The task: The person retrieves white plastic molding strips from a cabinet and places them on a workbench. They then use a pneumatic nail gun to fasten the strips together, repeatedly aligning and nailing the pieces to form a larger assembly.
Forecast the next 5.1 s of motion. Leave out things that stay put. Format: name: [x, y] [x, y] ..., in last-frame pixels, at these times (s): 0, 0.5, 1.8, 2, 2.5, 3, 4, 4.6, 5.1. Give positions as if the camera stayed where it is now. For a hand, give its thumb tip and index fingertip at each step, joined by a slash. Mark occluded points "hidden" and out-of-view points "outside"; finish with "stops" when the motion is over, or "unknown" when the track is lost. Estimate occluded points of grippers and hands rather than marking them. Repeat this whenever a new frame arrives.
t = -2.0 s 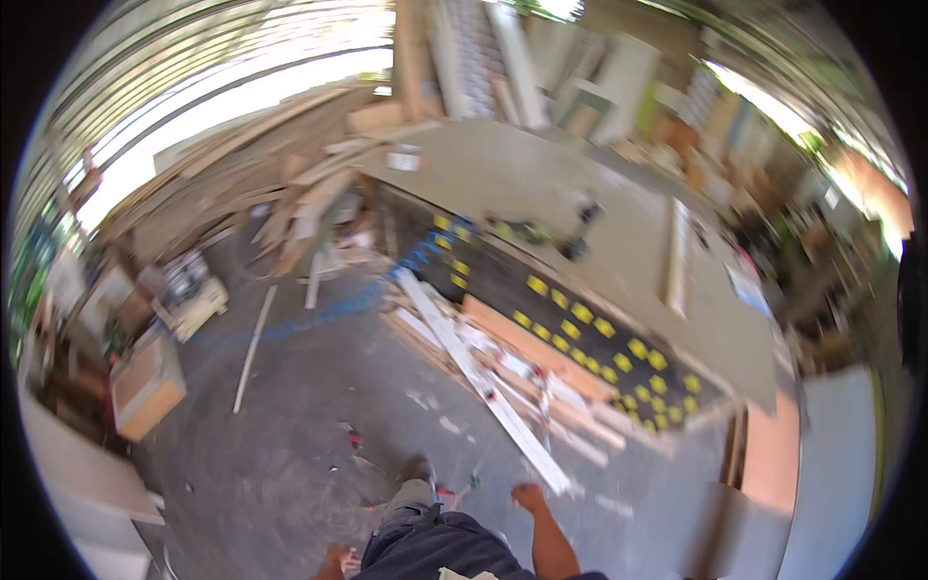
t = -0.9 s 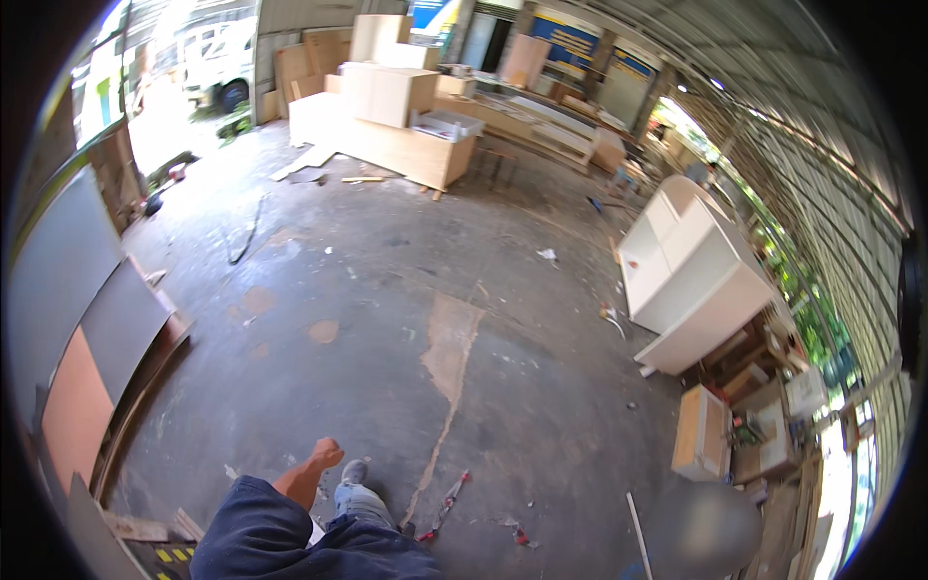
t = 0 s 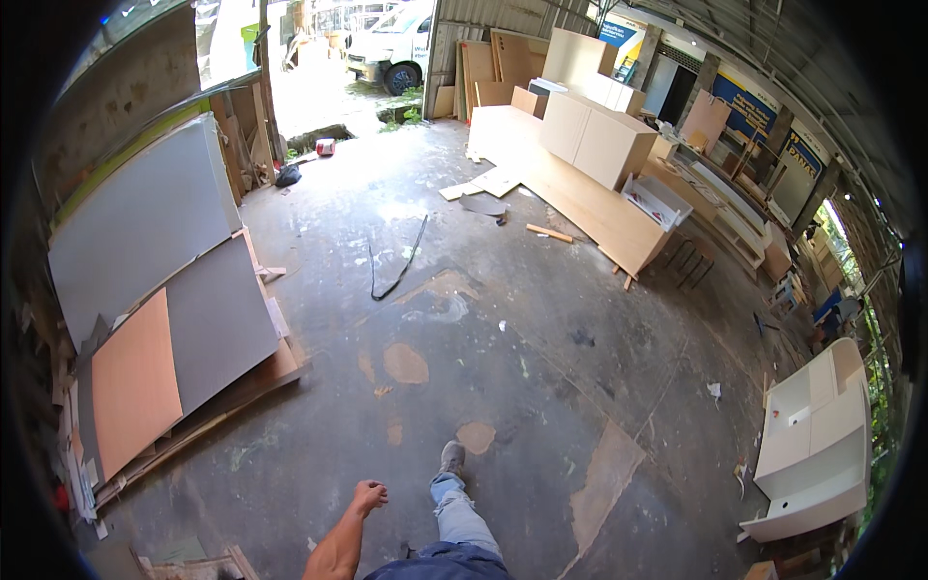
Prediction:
left hand: [384, 488]/[385, 487] [345, 416]/[349, 420] [383, 203]/[380, 208] [385, 177]/[385, 181] [427, 117]/[426, 120] [412, 124]/[410, 127] [508, 76]/[509, 78] [551, 90]/[555, 91] [551, 95]/[558, 96]
right hand: [537, 575]/[534, 578] [505, 325]/[503, 327] [474, 157]/[473, 159] [479, 167]/[478, 169] [480, 161]/[480, 163] [482, 114]/[482, 115] [528, 99]/[529, 101] [559, 93]/[561, 99] [557, 97]/[556, 103]

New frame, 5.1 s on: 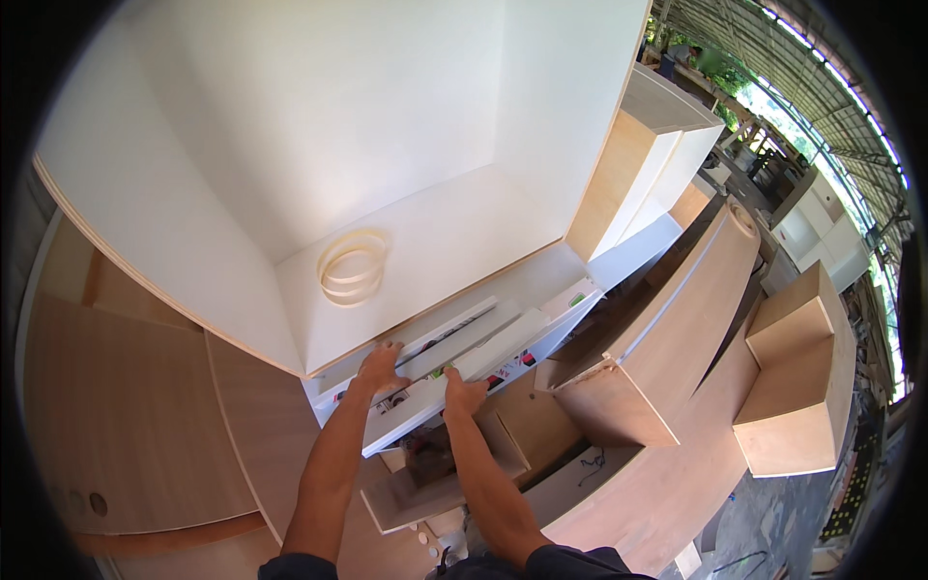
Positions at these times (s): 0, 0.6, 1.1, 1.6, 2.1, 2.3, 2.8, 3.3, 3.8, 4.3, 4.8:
bundle of white molding strips with green labels: [447, 345] [464, 350] [463, 347] [458, 357] [467, 372] [473, 388] [546, 502] outside outside outside [789, 559]
plain white molding strip assembly: [458, 378] [469, 383] [461, 384] [458, 389] [461, 413] [471, 429] [536, 541] outside outside hidden outside
left hand: [409, 385]/[401, 345] [405, 384]/[408, 337] [415, 382]/[406, 341] [417, 392]/[403, 366] [436, 412]/[415, 400] [442, 429]/[424, 417] [482, 532]/[483, 499] outside outside outside [760, 566]/[768, 553]
right hand: [447, 370]/[479, 383] [454, 373]/[475, 379] [444, 372]/[466, 384] [438, 379]/[450, 390] [449, 406]/[449, 404] [458, 422]/[453, 419] [505, 532]/[501, 506] outside outside unknown

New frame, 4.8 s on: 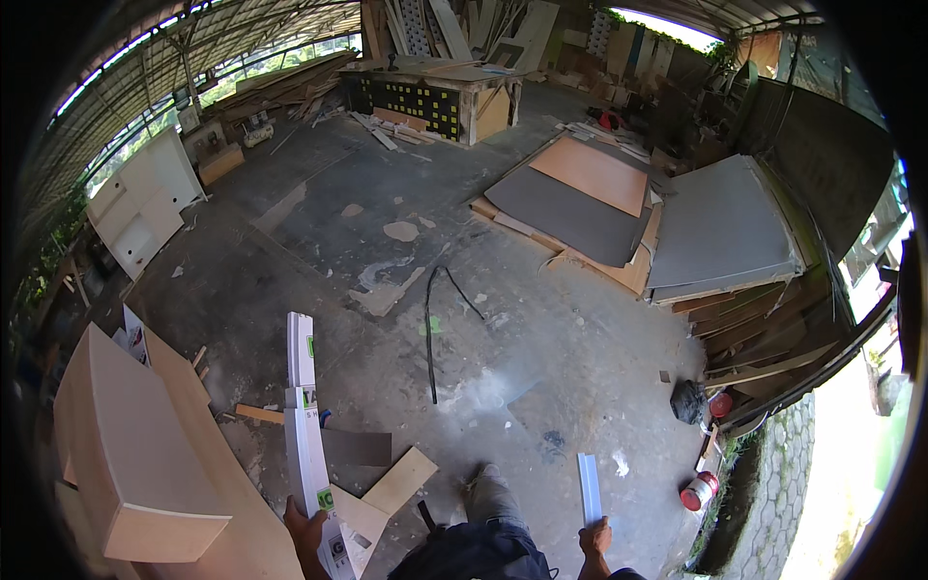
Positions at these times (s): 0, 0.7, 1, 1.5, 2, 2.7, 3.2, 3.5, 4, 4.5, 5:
bundle of white molding strips with green labels: [306, 447] [299, 263] [295, 223] [308, 167] [302, 145] [307, 108] [314, 98] [322, 89] [349, 72] [365, 70] [373, 72]
plain white molding strip assembly: [592, 505] [480, 231] [434, 180] [406, 141] [372, 109] [362, 87] [358, 82] [365, 80] [373, 73] [383, 53] [385, 57]
left hand: [323, 515]/[302, 500] [308, 313]/[296, 304] [300, 256]/[288, 251] [303, 186]/[294, 182] [306, 153]/[298, 154] [308, 115]/[300, 114] [314, 102]/[307, 103] [319, 94]/[313, 93] [340, 77]/[339, 74] [354, 73]/[355, 70] [358, 75]/[359, 72]
right hand: [584, 531]/[597, 523] [475, 243]/[485, 234] [431, 188]/[439, 180] [404, 147]/[410, 140] [378, 112]/[377, 105] [367, 89]/[367, 82] [362, 84]/[362, 79] [368, 81]/[369, 77] [373, 75]/[376, 71] [378, 56]/[382, 54] [381, 57]/[384, 58]

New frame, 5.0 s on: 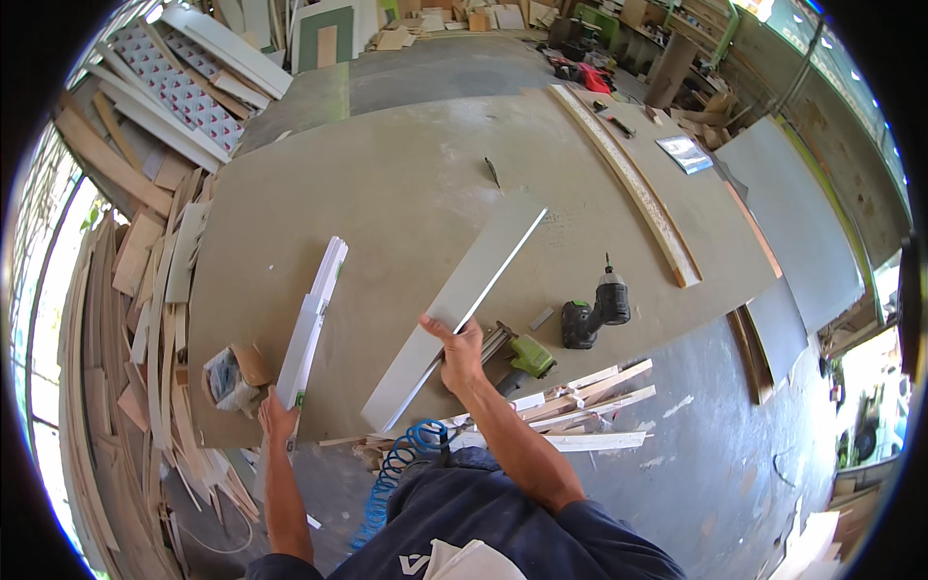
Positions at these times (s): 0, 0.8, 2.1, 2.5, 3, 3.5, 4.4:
bundle of white molding strips with green labels: [306, 333] [299, 372] stops
plain white molding strip assembly: [454, 307] [409, 352] [394, 356] stops
left hand: [294, 407]/[279, 392] [339, 423]/[336, 421] [334, 433]/[315, 414] [333, 430]/[323, 418] stops
right hand: [425, 319]/[439, 312] [409, 332]/[410, 335] [481, 299]/[475, 290] stops

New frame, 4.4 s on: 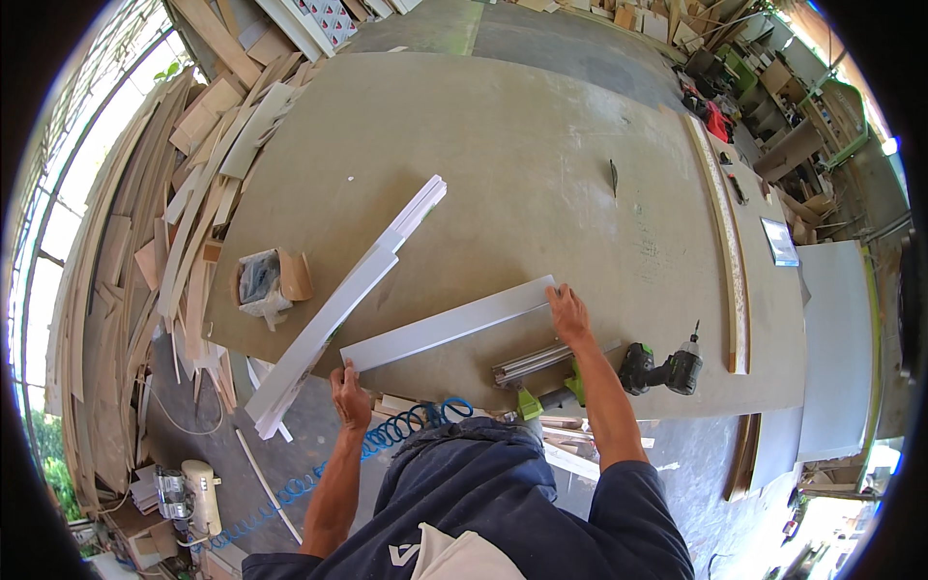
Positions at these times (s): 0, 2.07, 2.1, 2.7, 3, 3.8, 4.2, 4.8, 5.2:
plain white molding strip assembly: [448, 323] [448, 324] [451, 323] [474, 324] [470, 326] [457, 326] [473, 325] stops
green pneumatic nail gun: [538, 380] [538, 380] [538, 380] [538, 380] [538, 380] [539, 382] [557, 377] [575, 318] [574, 318]
left hand: [354, 376]/[350, 359] [361, 374]/[348, 353] [371, 369]/[358, 346] [535, 308]/[550, 290] stops
right hand: [555, 300]/[551, 291] [543, 292]/[553, 300] [542, 292]/[553, 299] [531, 294]/[542, 300] [554, 313]/[561, 315] [535, 393]/[547, 407] [557, 379]/[554, 382] [571, 318]/[572, 323] [567, 321]/[569, 326]

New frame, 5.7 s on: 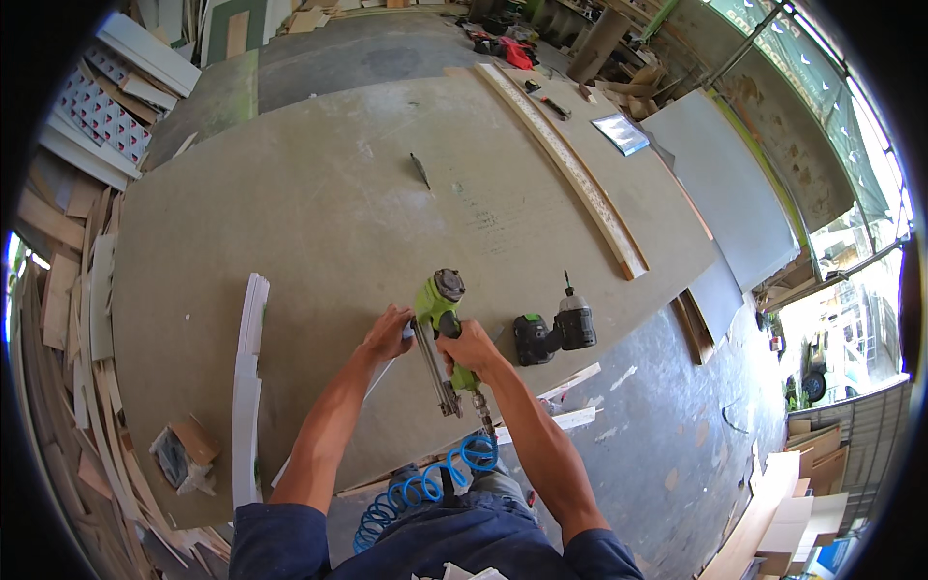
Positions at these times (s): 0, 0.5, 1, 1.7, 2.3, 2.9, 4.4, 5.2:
plain white molding strip assembly: [370, 389] [372, 387] [367, 389] [351, 397] [342, 401] [342, 403] [354, 399] [369, 381]
green pneumatic nail gun: [445, 335] [443, 337] [451, 340] [459, 364] [427, 363] [421, 367] [470, 379] [431, 375]
left hand: [410, 337]/[413, 322] [410, 339]/[419, 325] [402, 353]/[395, 306] [372, 394]/[354, 361] [376, 392]/[357, 355] [377, 394]/[362, 356] [340, 448]/[323, 420] [366, 421]/[347, 403]
right hand: [439, 343]/[443, 348] [437, 347]/[442, 352] [444, 348]/[448, 354] [451, 375]/[451, 377] [417, 381]/[421, 385] [413, 385]/[417, 389] [459, 394]/[457, 387] [419, 397]/[420, 393]

